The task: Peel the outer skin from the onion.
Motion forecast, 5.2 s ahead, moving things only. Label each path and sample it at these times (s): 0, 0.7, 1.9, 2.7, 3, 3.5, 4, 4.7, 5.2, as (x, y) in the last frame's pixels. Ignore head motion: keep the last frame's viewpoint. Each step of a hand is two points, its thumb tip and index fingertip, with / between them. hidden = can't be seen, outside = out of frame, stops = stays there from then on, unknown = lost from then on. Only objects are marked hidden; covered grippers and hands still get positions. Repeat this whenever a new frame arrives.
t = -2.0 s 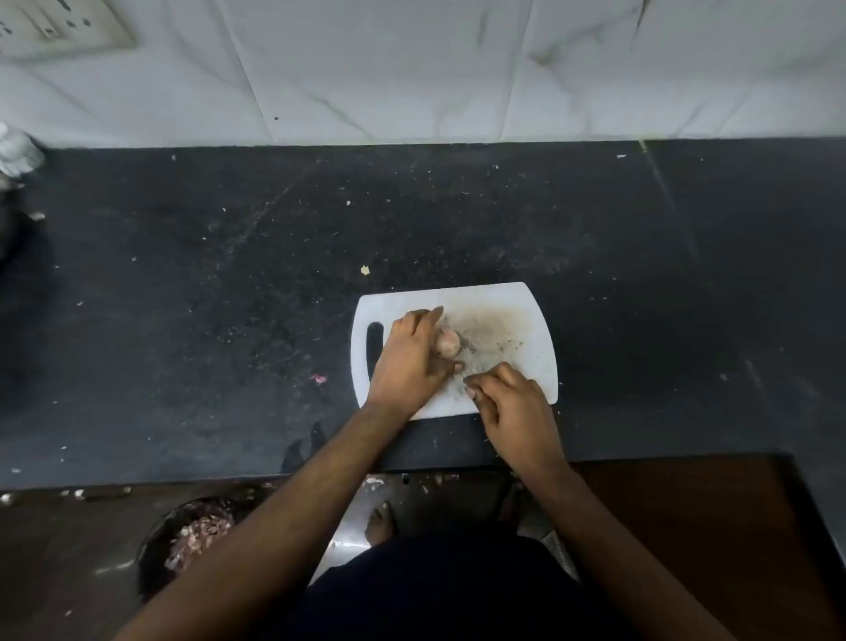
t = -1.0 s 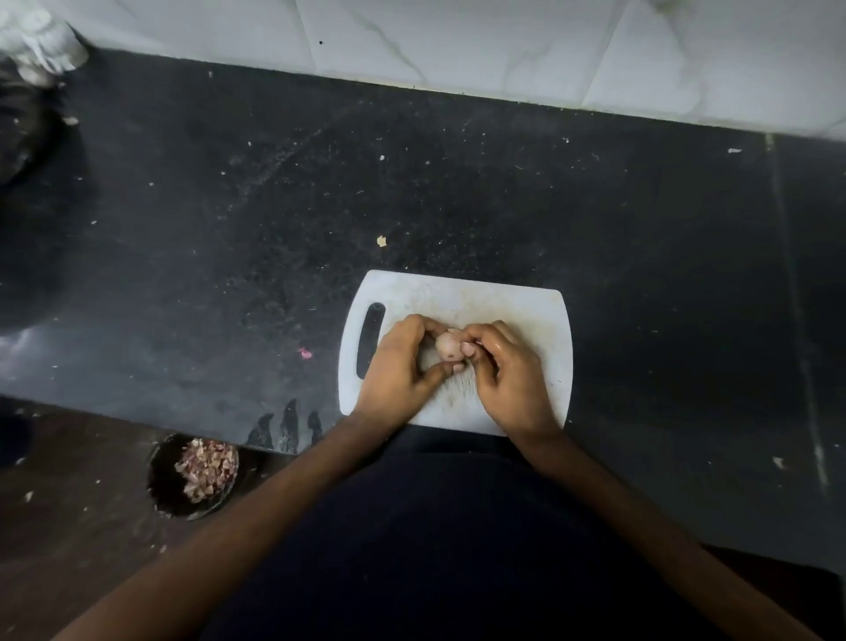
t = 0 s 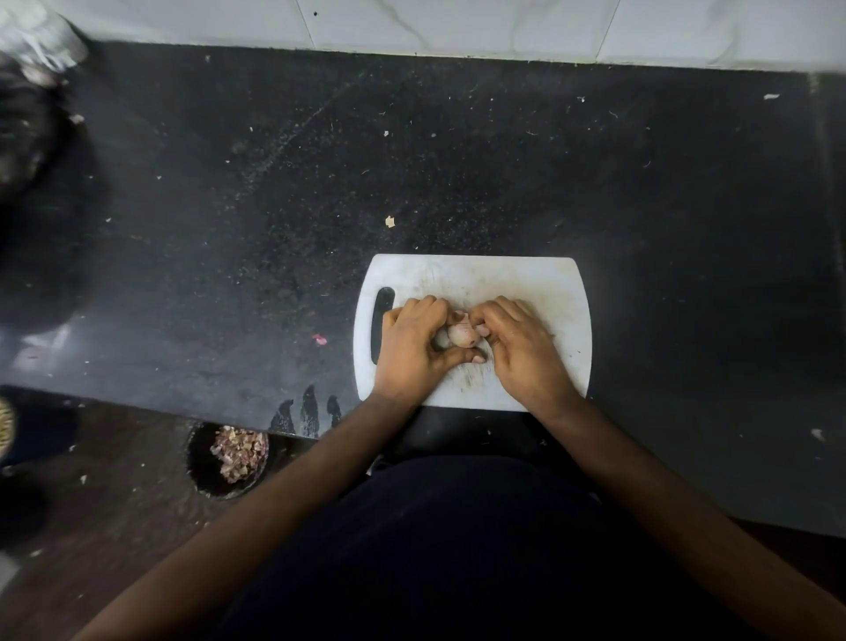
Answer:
left hand: (490, 357)/(456, 329) (485, 347)/(465, 323) (483, 339)/(467, 316) (482, 343)/(458, 322) (477, 352)/(482, 308) (486, 350)/(473, 322) (491, 354)/(474, 331) (483, 357)/(461, 331) (475, 352)/(467, 330)
right hand: (499, 338)/(473, 323) (493, 314)/(489, 317) (496, 329)/(487, 322) (471, 339)/(488, 329) (480, 343)/(483, 335) (498, 330)/(495, 320) (489, 326)/(489, 313) (519, 328)/(504, 304) (487, 334)/(483, 319)

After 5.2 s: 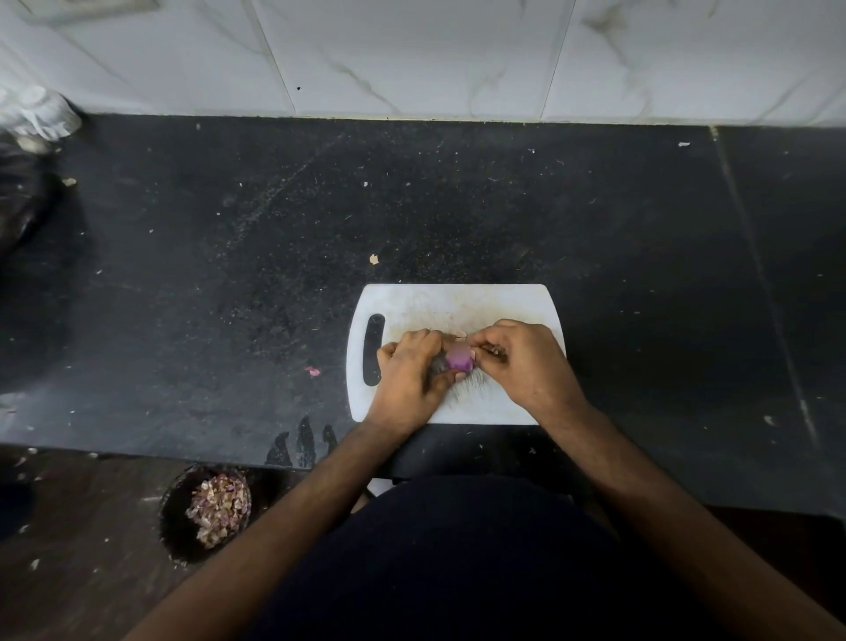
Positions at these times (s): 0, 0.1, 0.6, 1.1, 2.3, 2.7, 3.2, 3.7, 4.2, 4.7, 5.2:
small red onion: (459, 357) (460, 357) (459, 358) (457, 357) (458, 368) (460, 374) (448, 375) (449, 373) (449, 383) stops
left hand: (462, 370)/(453, 350) (465, 369)/(454, 352) (463, 366)/(455, 355) (448, 368)/(441, 357) (463, 379)/(454, 365) (459, 387)/(450, 377) (462, 395)/(451, 369) (463, 395)/(447, 368) (456, 400)/(446, 378) (453, 401)/(449, 370) (469, 398)/(457, 370)
right hand: (471, 352)/(466, 338) (471, 350)/(467, 337) (469, 348)/(476, 340) (490, 348)/(490, 340) (472, 366)/(478, 365) (474, 363)/(473, 354) (510, 356)/(493, 336) (460, 373)/(455, 360) (475, 361)/(476, 359) (456, 369)/(447, 351) (478, 382)/(462, 372)

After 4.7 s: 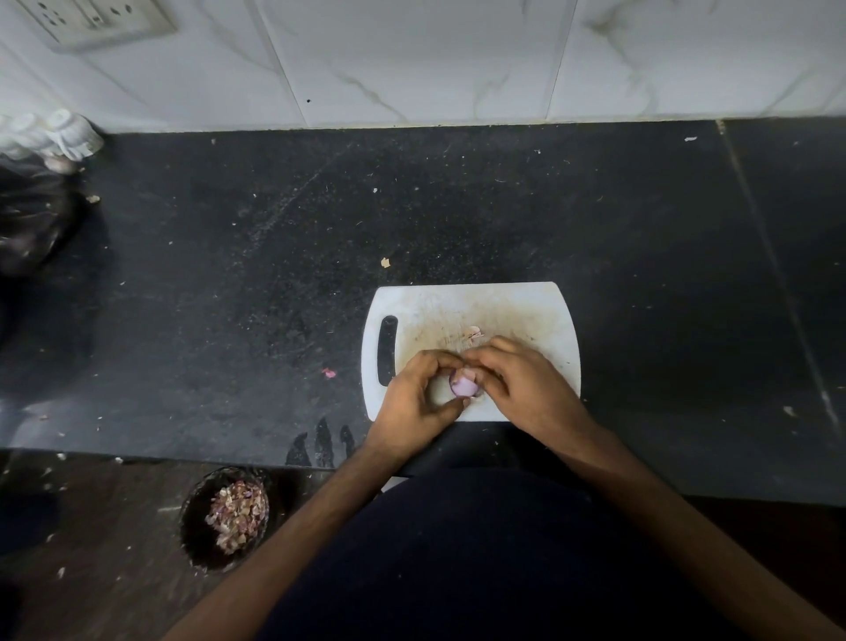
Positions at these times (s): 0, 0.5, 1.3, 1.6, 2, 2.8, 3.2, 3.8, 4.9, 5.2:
pale purple onion skin piece: hidden hidden hidden hidden hidden hidden (484, 357) (501, 337) stops
left hand: (468, 399)/(463, 368) (484, 395)/(471, 368) (475, 391)/(466, 374) (475, 399)/(466, 390) (471, 399)/(469, 356) (478, 395)/(462, 377) (473, 398)/(462, 374) (465, 400)/(449, 360) (465, 410)/(461, 388) (468, 405)/(459, 387)
right hand: (470, 367)/(460, 350) (492, 379)/(476, 369) (473, 381)/(489, 379) (482, 371)/(493, 375) (518, 364)/(518, 357) (480, 376)/(476, 377) (490, 356)/(489, 356) (465, 375)/(460, 359) (482, 383)/(478, 380) (470, 383)/(468, 382)

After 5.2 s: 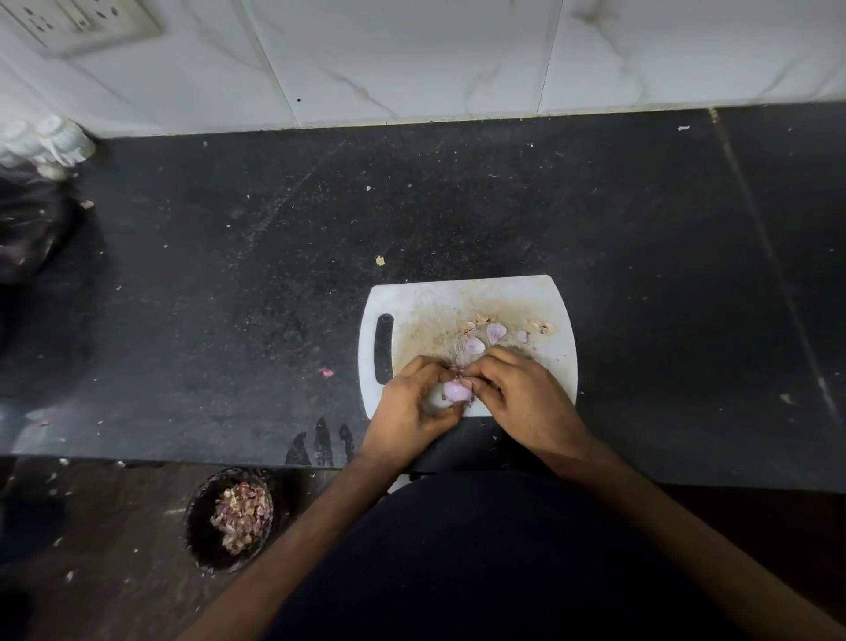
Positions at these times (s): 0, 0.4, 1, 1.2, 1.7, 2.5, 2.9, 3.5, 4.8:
left hand: (465, 401)/(455, 383) (468, 400)/(457, 384) (468, 394)/(453, 373) (465, 392)/(452, 375) (457, 402)/(442, 386) (463, 395)/(455, 366) (471, 403)/(458, 375) (480, 399)/(463, 380) (483, 399)/(461, 381)
right hand: (466, 378)/(464, 378) (471, 374)/(480, 379) (464, 373)/(469, 372) (477, 365)/(474, 366) (496, 355)/(493, 355) (481, 377)/(463, 368) (501, 366)/(474, 343) (472, 378)/(469, 372) (484, 369)/(491, 373)

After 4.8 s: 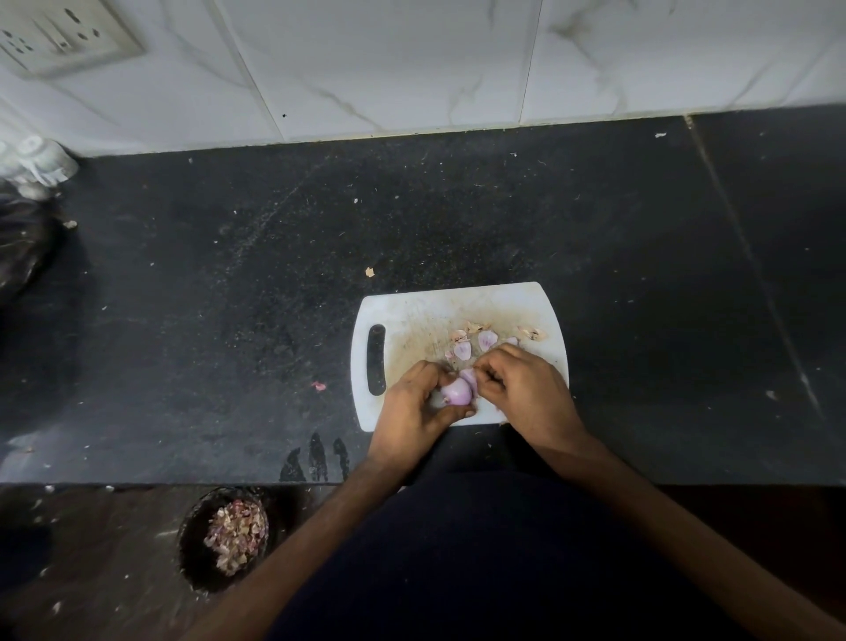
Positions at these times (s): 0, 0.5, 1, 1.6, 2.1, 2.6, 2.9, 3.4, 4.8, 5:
small red onion: (456, 393) (446, 390) (444, 389) (441, 397) (444, 396) (449, 399) (450, 397) (450, 388) (448, 379) (440, 376)
left hand: (476, 407)/(454, 390) (455, 401)/(448, 369) (448, 395)/(446, 379) (449, 409)/(443, 381) (442, 404)/(440, 372) (432, 404)/(444, 371) (435, 400)/(445, 367) (465, 398)/(452, 361) (459, 388)/(457, 360) (452, 390)/(449, 361)
right hand: (477, 377)/(484, 381) (485, 375)/(460, 356) (464, 383)/(465, 382) (448, 394)/(456, 386) (460, 385)/(467, 395) (463, 387)/(475, 397) (461, 384)/(477, 398) (472, 394)/(468, 388) (491, 362)/(468, 348) (476, 364)/(463, 352)

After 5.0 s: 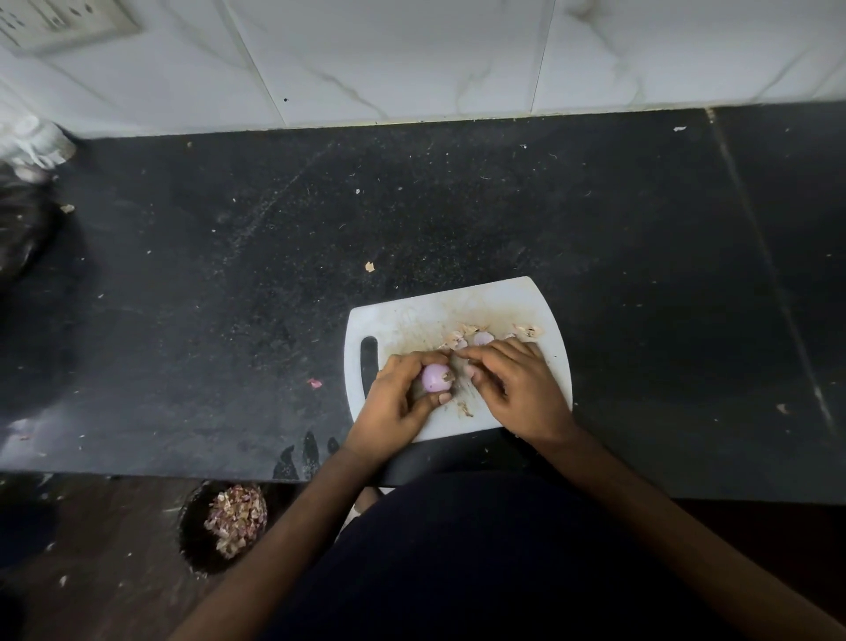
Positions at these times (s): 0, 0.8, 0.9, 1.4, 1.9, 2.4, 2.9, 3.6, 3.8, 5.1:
small red onion: (438, 378) (439, 386) (439, 384) (442, 384) (450, 383) (442, 389) (442, 386) (439, 385) (440, 385) (411, 355)
left hand: (449, 392)/(447, 363) (457, 397)/(448, 376) (457, 396)/(447, 373) (462, 401)/(450, 368) (459, 399)/(446, 367) (455, 401)/(448, 367) (451, 393)/(446, 368) (436, 390)/(441, 357) (437, 390)/(442, 360) (422, 363)/(414, 338)
right hand: (475, 368)/(462, 354) (457, 385)/(454, 387) (458, 389)/(455, 392) (457, 379)/(462, 362) (474, 371)/(469, 374) (462, 378)/(461, 370) (456, 374)/(455, 373) (454, 384)/(452, 390) (454, 381)/(453, 391) (473, 355)/(469, 349)

